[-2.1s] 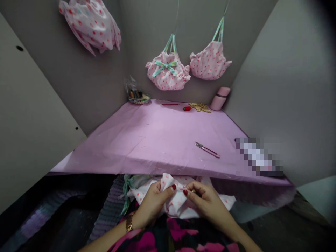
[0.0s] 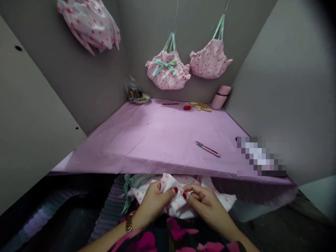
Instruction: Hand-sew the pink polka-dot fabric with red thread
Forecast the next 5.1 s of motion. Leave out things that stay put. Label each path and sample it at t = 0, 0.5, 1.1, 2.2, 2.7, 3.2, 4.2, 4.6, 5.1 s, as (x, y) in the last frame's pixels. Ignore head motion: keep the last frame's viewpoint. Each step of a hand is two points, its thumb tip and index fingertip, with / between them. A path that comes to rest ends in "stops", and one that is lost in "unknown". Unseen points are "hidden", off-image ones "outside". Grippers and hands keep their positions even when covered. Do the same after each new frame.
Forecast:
needle with red thread: (181, 190) (181, 190) (181, 190) (251, 187) (235, 187) (222, 186) (181, 190) stops
right hand: (184, 194)/(182, 197) (183, 193)/(182, 197) (183, 192)/(182, 196) (280, 172)/(277, 176) unknown

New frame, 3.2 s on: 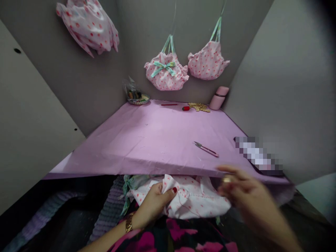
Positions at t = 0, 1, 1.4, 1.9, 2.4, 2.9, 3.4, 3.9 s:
needle with red thread: (220, 186) (179, 190) stops
right hand: (221, 183)/(215, 171) (186, 194)/(180, 199) (186, 195)/(177, 189) (186, 195)/(178, 193) (183, 195)/(180, 198) (182, 195)/(180, 199) (182, 193)/(180, 198) (182, 192)/(180, 196)

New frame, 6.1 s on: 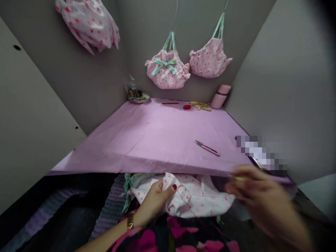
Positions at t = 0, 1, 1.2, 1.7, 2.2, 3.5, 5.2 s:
needle with red thread: (228, 183) (180, 187) (179, 188) (180, 188) (180, 190) (181, 190) hidden
right hand: (211, 182)/(210, 173) (186, 192)/(178, 191) (186, 192)/(178, 188) (185, 191)/(180, 184) (183, 193)/(180, 196) (182, 191)/(180, 195) unknown

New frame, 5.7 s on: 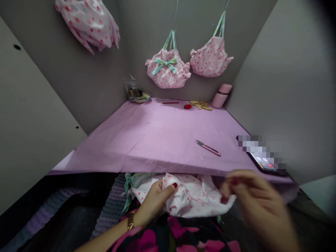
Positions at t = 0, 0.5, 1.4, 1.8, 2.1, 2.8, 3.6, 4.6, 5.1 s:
pink polka-dot fabric piece: (184, 198) (179, 198) (179, 198) (179, 198) (179, 198) (177, 198) (177, 198) (184, 198) (184, 198)

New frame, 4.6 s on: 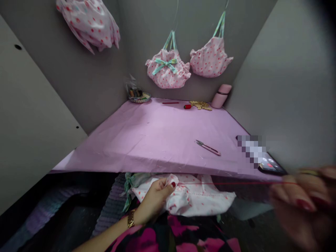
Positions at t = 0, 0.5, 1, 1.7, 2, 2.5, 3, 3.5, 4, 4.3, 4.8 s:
needle with red thread: hidden hidden (219, 181) (190, 183) (181, 187) (179, 186) (180, 188) stops
left hand: (177, 183)/(174, 191) (177, 183)/(176, 189) (177, 183)/(177, 190) (176, 185)/(175, 187) (178, 185)/(177, 188) (179, 186)/(178, 188) (178, 186)/(177, 188) (178, 185)/(176, 187) (182, 188)/(179, 190) (183, 187)/(180, 188) (180, 187)/(179, 190)

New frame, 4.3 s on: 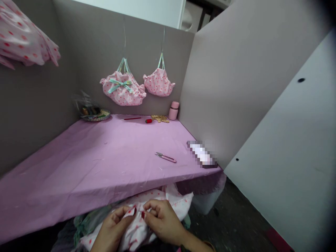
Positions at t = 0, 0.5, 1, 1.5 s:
right hand: (141, 215)/(139, 219) (139, 216)/(138, 221) (139, 215)/(138, 220) (142, 212)/(141, 210)

